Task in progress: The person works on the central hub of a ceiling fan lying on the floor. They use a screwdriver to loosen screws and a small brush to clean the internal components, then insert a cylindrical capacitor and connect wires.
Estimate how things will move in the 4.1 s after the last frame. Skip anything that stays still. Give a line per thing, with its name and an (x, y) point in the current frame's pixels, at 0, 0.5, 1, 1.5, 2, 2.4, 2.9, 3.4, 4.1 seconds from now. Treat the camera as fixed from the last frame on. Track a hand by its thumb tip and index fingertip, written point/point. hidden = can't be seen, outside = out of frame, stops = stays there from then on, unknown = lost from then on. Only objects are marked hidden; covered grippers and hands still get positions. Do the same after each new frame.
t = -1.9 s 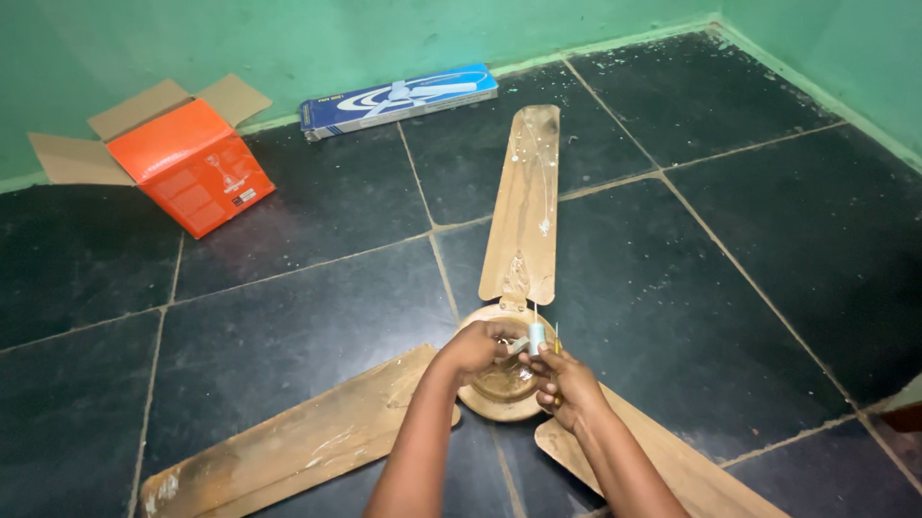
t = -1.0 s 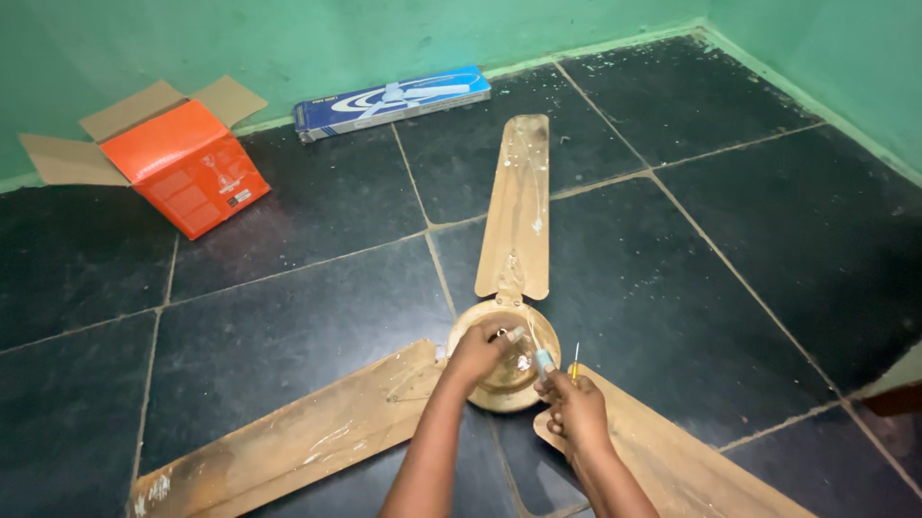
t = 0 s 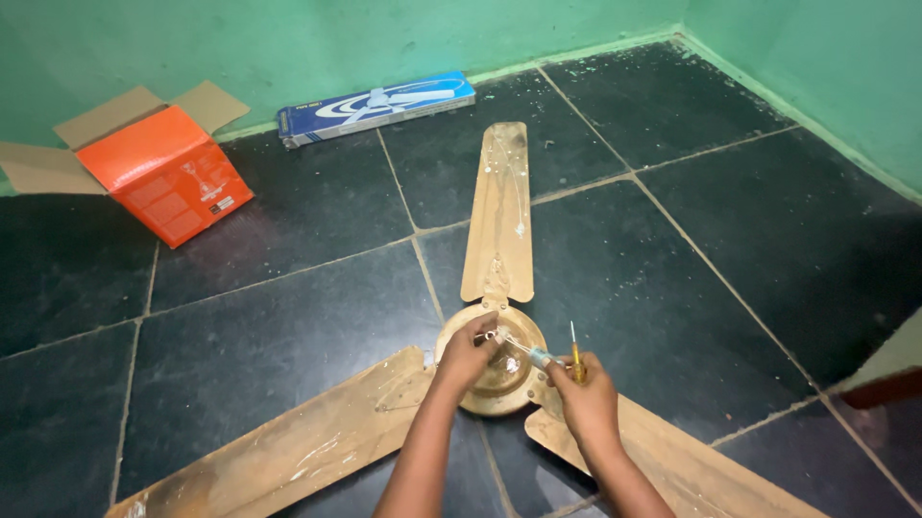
light blue cylindrical capacitor with wires: (542, 358) (524, 350) (525, 343) (523, 341) (519, 338) stops
small yellow screwdriver: (576, 357) (557, 350) (559, 344) (557, 343) (548, 340) (540, 338) (540, 342) (543, 339) (582, 348)
left hand: (500, 338)/(494, 313) (470, 327)/(471, 310) (500, 347)/(494, 322) (505, 352)/(485, 316) (503, 351)/(486, 312) (513, 341)/(492, 307) (493, 344)/(495, 319) stops
right hand: (551, 362)/(559, 367) (533, 358)/(536, 354) (538, 348)/(538, 345) (537, 345)/(539, 341) (524, 348)/(532, 342) (519, 354)/(528, 343) (518, 360)/(531, 346) (519, 354)/(521, 341) (556, 364)/(551, 348)

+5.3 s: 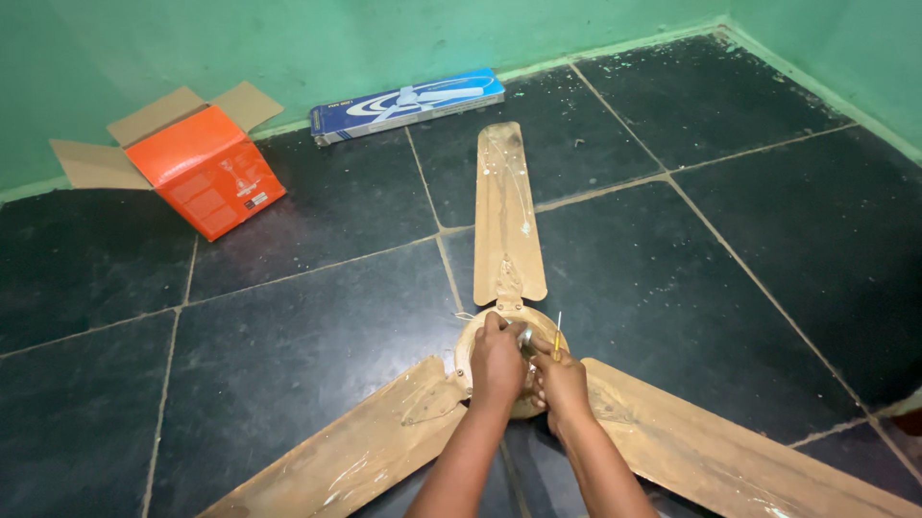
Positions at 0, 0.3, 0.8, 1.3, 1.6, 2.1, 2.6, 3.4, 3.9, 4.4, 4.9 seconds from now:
small yellow screwdriver: (558, 341) (594, 345) (561, 350) (611, 382) (593, 358) (617, 376) (555, 386) (545, 381) (544, 381) (538, 371) (561, 364)
left hand: (516, 351)/(524, 322) (517, 343)/(526, 325) (522, 346)/(532, 325) (520, 343)/(530, 321) (519, 345)/(524, 322) (517, 347)/(518, 325) (502, 351)/(489, 332) (479, 329)/(474, 320) (482, 323)/(483, 323) (492, 336)/(483, 313) (491, 334)/(485, 308)
right hand: (536, 358)/(530, 338) (569, 356)/(564, 338) (556, 362)/(549, 354) (602, 392)/(590, 370) (599, 373)/(604, 349) (623, 394)/(624, 384) (563, 403)/(558, 375) (545, 397)/(550, 358) (547, 401)/(544, 354) (546, 398)/(541, 352) (551, 367)/(550, 348)

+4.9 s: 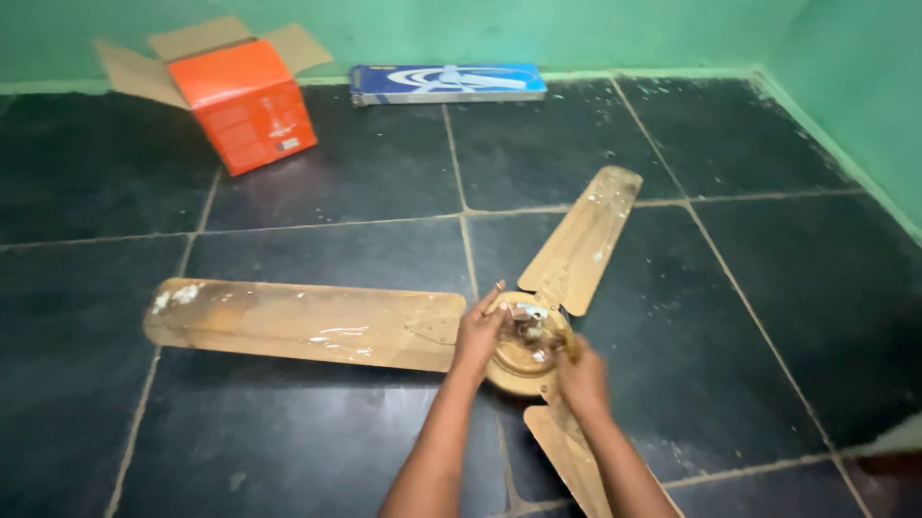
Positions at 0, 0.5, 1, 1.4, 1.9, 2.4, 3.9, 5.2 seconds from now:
small yellow screwdriver: (566, 342) (528, 302) (528, 321) (554, 323) (578, 312) (543, 317) (556, 327) (555, 325)
left hand: (507, 305)/(504, 281) (503, 304)/(515, 292) (499, 286)/(505, 286) (492, 283)/(501, 289) (469, 253)/(475, 258) (472, 310)/(464, 304) (459, 298)/(455, 290) (493, 339)/(494, 316)
right hand: (557, 343)/(558, 327) (510, 311)/(512, 310) (515, 323)/(514, 322) (532, 322)/(524, 320) (561, 311)/(557, 301) (540, 325)/(546, 305) (534, 333)/(550, 330) (536, 336)/(557, 331)

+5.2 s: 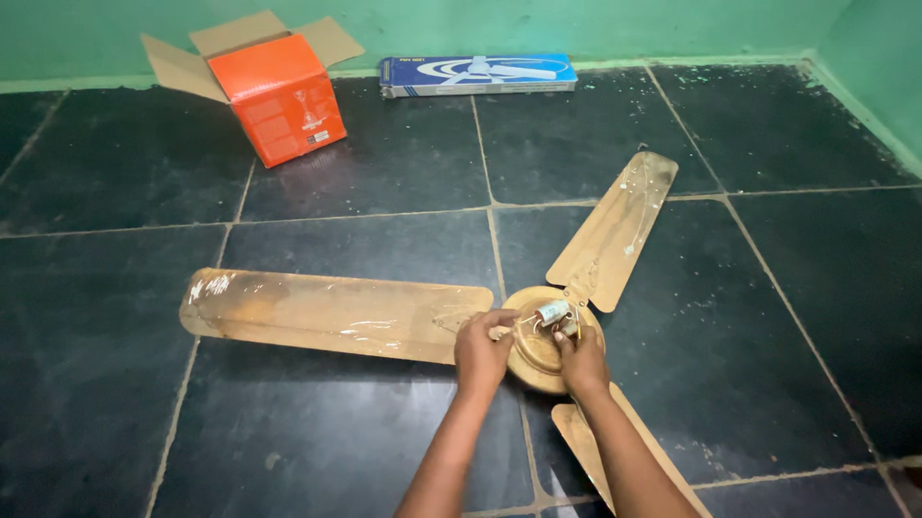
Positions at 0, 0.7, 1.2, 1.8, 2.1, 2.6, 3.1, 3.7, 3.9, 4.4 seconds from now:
left hand: (514, 337)/(515, 314) (512, 314)/(506, 314) (495, 316)/(488, 318) (493, 320)/(490, 328) (502, 316)/(509, 330) (495, 313)/(488, 293) (511, 324)/(503, 320) (536, 337)/(534, 321) (531, 335)/(528, 327) (524, 307)/(516, 303)

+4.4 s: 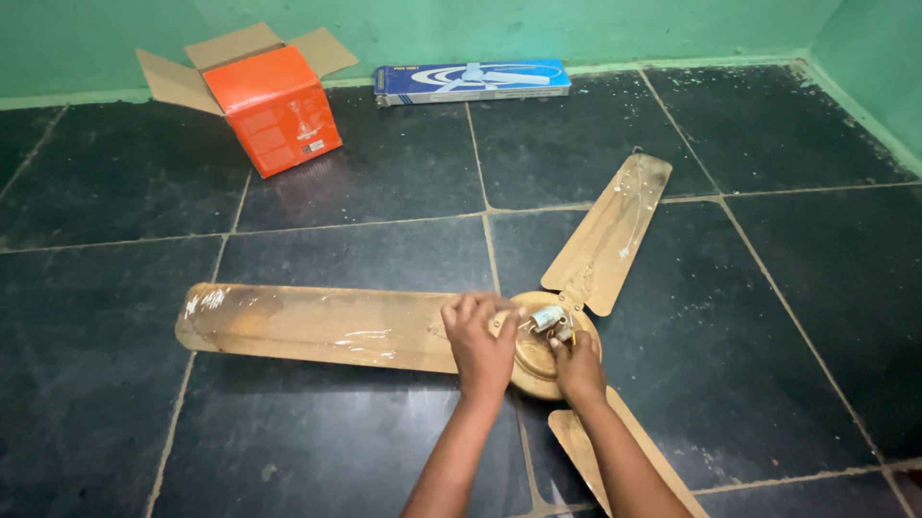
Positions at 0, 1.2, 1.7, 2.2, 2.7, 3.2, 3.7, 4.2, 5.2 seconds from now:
small yellow screwdriver: (573, 332) (583, 347) (583, 347) (581, 350) (579, 346) (582, 305) (578, 312) (581, 311) (585, 308)
left hand: (518, 313)/(511, 309) (559, 385)/(541, 332) (550, 372)/(530, 336) (544, 327)/(549, 309) (529, 315)/(534, 307) (532, 312)/(534, 308) (517, 330)/(526, 295) (524, 323)/(490, 303) (534, 320)/(528, 317)
right hand: (555, 342)/(573, 336) (566, 358)/(568, 338) (567, 360)/(568, 342) (567, 362)/(567, 344) (565, 360)/(565, 342) (570, 314)/(565, 306) (567, 311)/(564, 328) (577, 309)/(571, 327) (567, 318)/(563, 315)

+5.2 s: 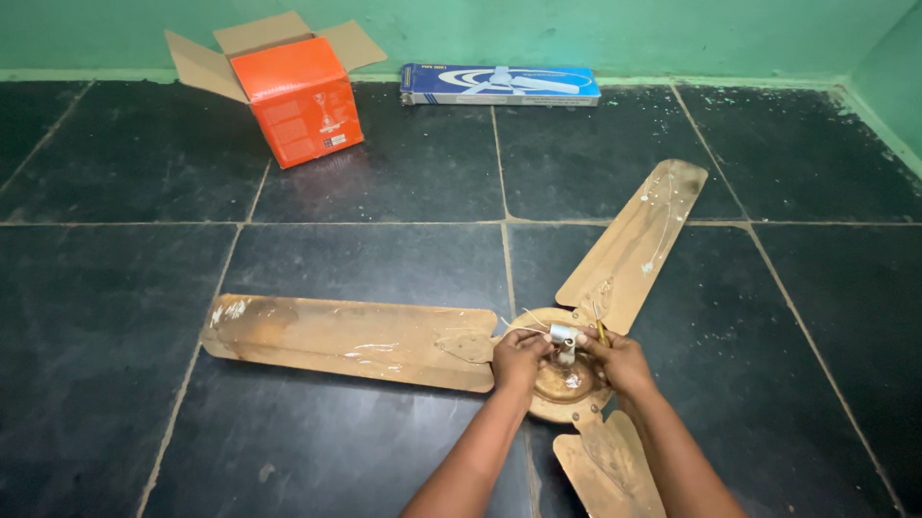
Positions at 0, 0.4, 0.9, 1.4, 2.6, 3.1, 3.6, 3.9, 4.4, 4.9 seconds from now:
small yellow screwdriver: (601, 331) (605, 327) (574, 335) (577, 341) (582, 343) (584, 343) (569, 345) (575, 344) stops
left hand: (547, 338)/(541, 334) (544, 337)/(535, 332) (540, 326)/(541, 324) (533, 323)/(531, 324) (532, 350)/(526, 346) (548, 349)/(536, 359) (535, 362)/(537, 366) (536, 355)/(534, 361) (542, 360)/(538, 348) (543, 361)/(545, 347)
right hand: (581, 339)/(577, 336) (586, 327)/(587, 318) (563, 332)/(570, 326) (560, 341)/(573, 329) (566, 341)/(577, 328) (572, 344)/(583, 331) (554, 351)/(558, 327) (558, 348)/(561, 326) stops

